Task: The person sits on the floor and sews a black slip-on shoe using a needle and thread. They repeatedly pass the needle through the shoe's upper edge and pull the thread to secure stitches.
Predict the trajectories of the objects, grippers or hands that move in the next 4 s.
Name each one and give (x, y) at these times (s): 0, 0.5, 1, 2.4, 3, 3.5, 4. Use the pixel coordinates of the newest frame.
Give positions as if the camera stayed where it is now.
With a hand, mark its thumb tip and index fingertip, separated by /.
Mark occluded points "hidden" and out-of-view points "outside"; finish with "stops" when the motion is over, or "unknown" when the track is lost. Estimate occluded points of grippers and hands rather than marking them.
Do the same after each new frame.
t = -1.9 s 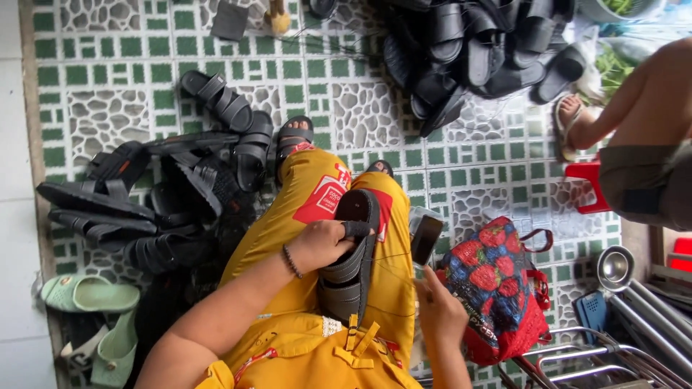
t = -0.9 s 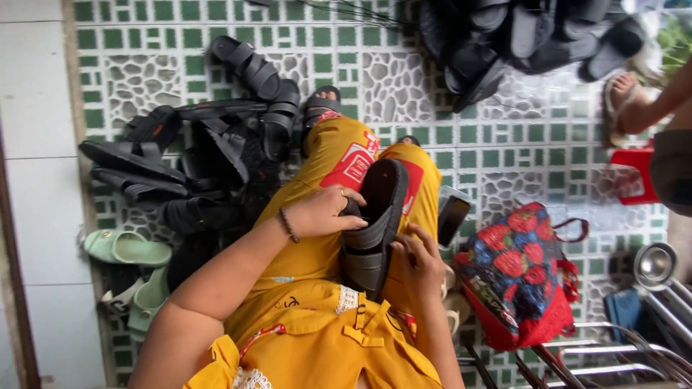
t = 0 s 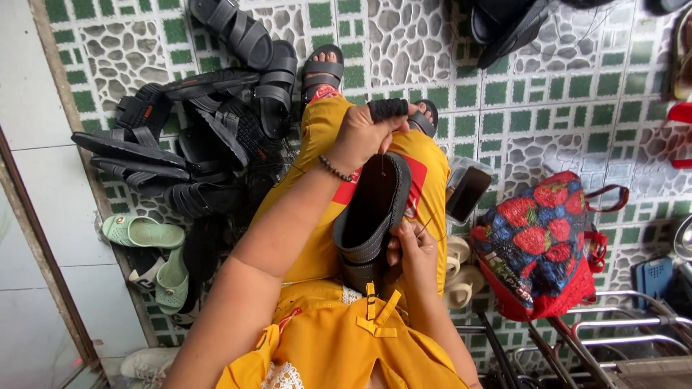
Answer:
black slip-on sandal: (371, 221) (373, 228) (372, 223) (370, 231) (368, 236) (367, 241) (369, 246)
sewing awl needle: (419, 229) (408, 234) (395, 240) (394, 245) (410, 260) (414, 243) hidden
left hand: (407, 113)/(409, 125) (308, 162)/(304, 146) (370, 251)/(353, 240) (358, 239)/(353, 236) (373, 215)/(373, 203) (309, 175)/(308, 176) (306, 189)/(280, 165)
right hand: (404, 223)/(395, 233) (416, 258)/(409, 239) (402, 258)/(390, 239) (394, 251)/(395, 233) (405, 265)/(411, 246) (407, 243)/(416, 225) (542, 282)/(551, 272)

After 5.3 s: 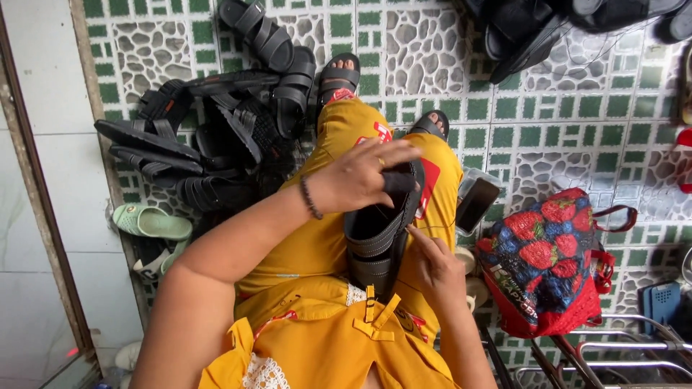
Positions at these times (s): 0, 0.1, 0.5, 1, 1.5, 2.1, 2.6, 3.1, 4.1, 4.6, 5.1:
sewing awl needle: (413, 233) (412, 234) (413, 231) (428, 239) (413, 235) (410, 241) (429, 263) (448, 284) (418, 251) hidden hidden
left hand: (395, 204)/(395, 182) (398, 216)/(397, 195) (406, 222)/(402, 199) (413, 209)/(410, 194) (354, 216)/(335, 220) (378, 230)/(380, 227) (381, 203)/(386, 200) (391, 217)/(382, 213) (386, 264)/(367, 250) (393, 263)/(370, 260) (391, 257)/(374, 253)
right hand: (418, 251)/(409, 229) (416, 252)/(408, 229) (420, 246)/(410, 228) (425, 253)/(423, 231) (414, 248)/(410, 228) (399, 249)/(408, 231) (464, 276)/(473, 239) (446, 287)/(446, 274) (413, 252)/(419, 237) (453, 238)/(440, 243) (437, 238)/(433, 251)

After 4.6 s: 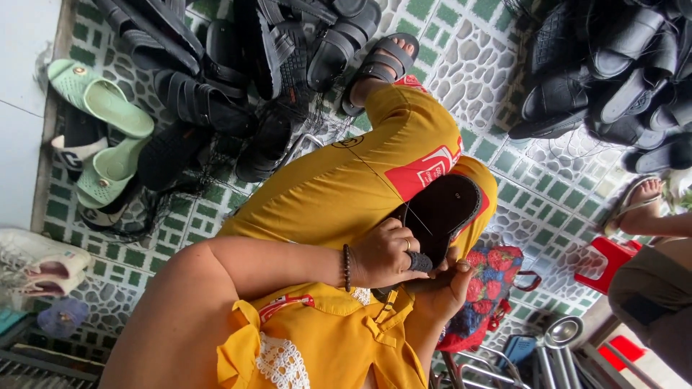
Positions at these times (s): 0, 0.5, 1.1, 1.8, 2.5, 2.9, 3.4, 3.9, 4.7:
black slip-on sandal: (426, 229) (428, 230) (428, 238) (440, 242) (433, 232) (432, 239) (422, 237) (430, 239) (423, 240)
sewing awl needle: hidden hidden (450, 281) (521, 322) (444, 248) (449, 263) (445, 261) (483, 284) (459, 279)
left hand: (428, 277)/(403, 264) (421, 268)/(404, 257) (500, 230)/(499, 244) (435, 112)/(419, 113) (433, 256)/(411, 241) (406, 214)/(396, 201) (409, 240)/(401, 228) (428, 220)/(435, 225) (443, 176)/(420, 179)
right hand: (471, 269)/(460, 270) (454, 262)/(445, 272) (453, 277)/(442, 279) (522, 309)/(509, 304) (446, 265)/(447, 248) (445, 268)/(453, 252) (440, 266)/(448, 252) (485, 293)/(492, 271) (448, 271)/(468, 262)

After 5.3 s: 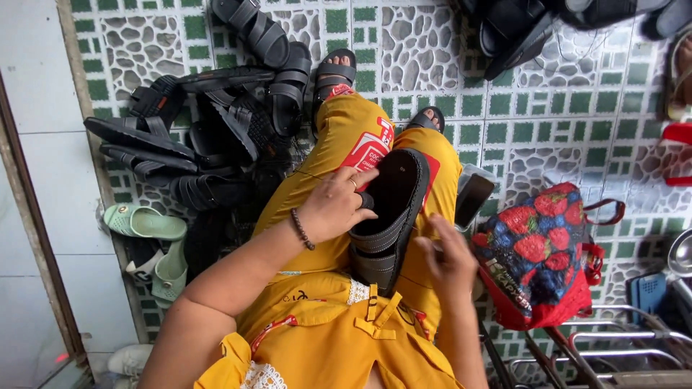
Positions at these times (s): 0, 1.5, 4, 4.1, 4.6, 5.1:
black slip-on sandal: (389, 219) (388, 215) (385, 215) (389, 226) (393, 231) (390, 241)
sewing awl needle: (434, 243) (419, 219) hidden hidden hidden hidden
left hand: (375, 219)/(364, 202) (413, 207)/(429, 180) (355, 232)/(339, 215) (359, 256)/(353, 235) (384, 237)/(380, 233) (385, 229)/(379, 229)
right hand: (436, 238)/(442, 226) (427, 238)/(419, 217) (413, 220)/(414, 196) (406, 223)/(414, 212) (400, 246)/(412, 233) (459, 287)/(458, 254)

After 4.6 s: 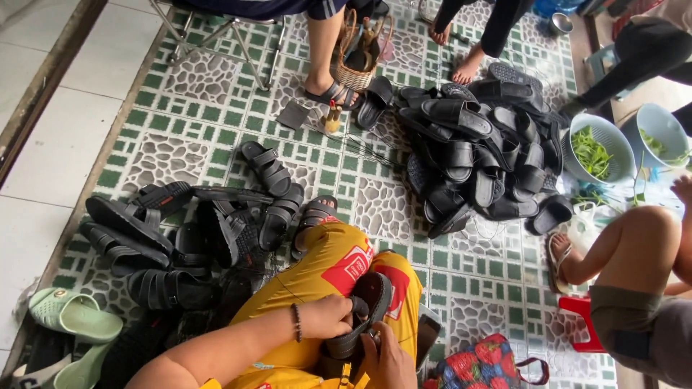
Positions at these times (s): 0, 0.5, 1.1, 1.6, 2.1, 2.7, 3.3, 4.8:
black slip-on sandal: (359, 321) (357, 330) (362, 322) (361, 315) (357, 314) (358, 308) stops
sewing awl needle: hidden hidden hidden (386, 336) (393, 341) (401, 347) (433, 347) (372, 329)
left hand: (350, 328)/(347, 325) (352, 322)/(346, 321) (353, 319)/(344, 324) (338, 268)/(331, 266) (337, 309)/(323, 296) (382, 293)/(388, 287) (348, 228)/(343, 232) (352, 338)/(350, 327)
right hand: (362, 338)/(372, 329) (410, 388)/(409, 354) (362, 361)/(372, 344) (381, 341)/(393, 327) (488, 383)/(489, 379) (378, 348)/(372, 362) (443, 339)/(433, 339) (367, 333)/(370, 324)

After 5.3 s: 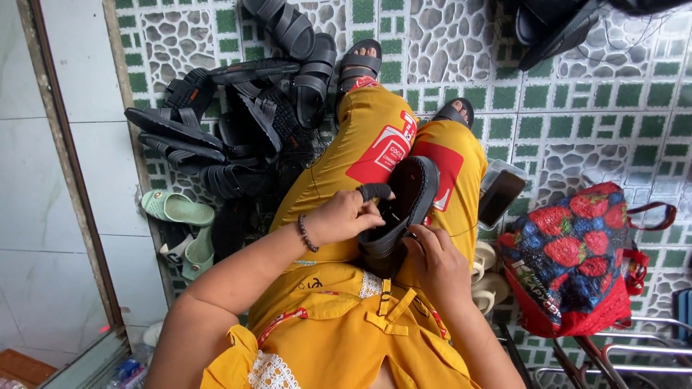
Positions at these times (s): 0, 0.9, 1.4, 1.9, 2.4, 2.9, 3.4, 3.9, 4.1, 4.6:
black slip-on sandal: (398, 214) (389, 222) (389, 228) (388, 231) (387, 219) (386, 216) (382, 222) (382, 216) stops
sewing awl needle: (412, 238) (457, 276) (452, 272) (446, 268) (440, 264) (437, 250) (407, 228) (404, 219) (419, 235) (408, 229)
left hand: (390, 223)/(383, 222) (387, 198)/(376, 196) (390, 192)/(373, 199) (287, 160)/(279, 136) (394, 216)/(406, 212) (393, 163)/(397, 167) (400, 210)/(407, 174) (409, 216)/(410, 174) (414, 218)/(425, 169) (397, 217)/(384, 199)
right hand: (408, 242)/(411, 229) (432, 267)/(449, 248) (436, 235)/(450, 220) (575, 315)/(611, 310) (415, 256)/(408, 256) (454, 229)/(446, 232) (412, 245)/(406, 225) (405, 236)/(401, 218) (420, 262)/(421, 236) (408, 243)/(407, 225)

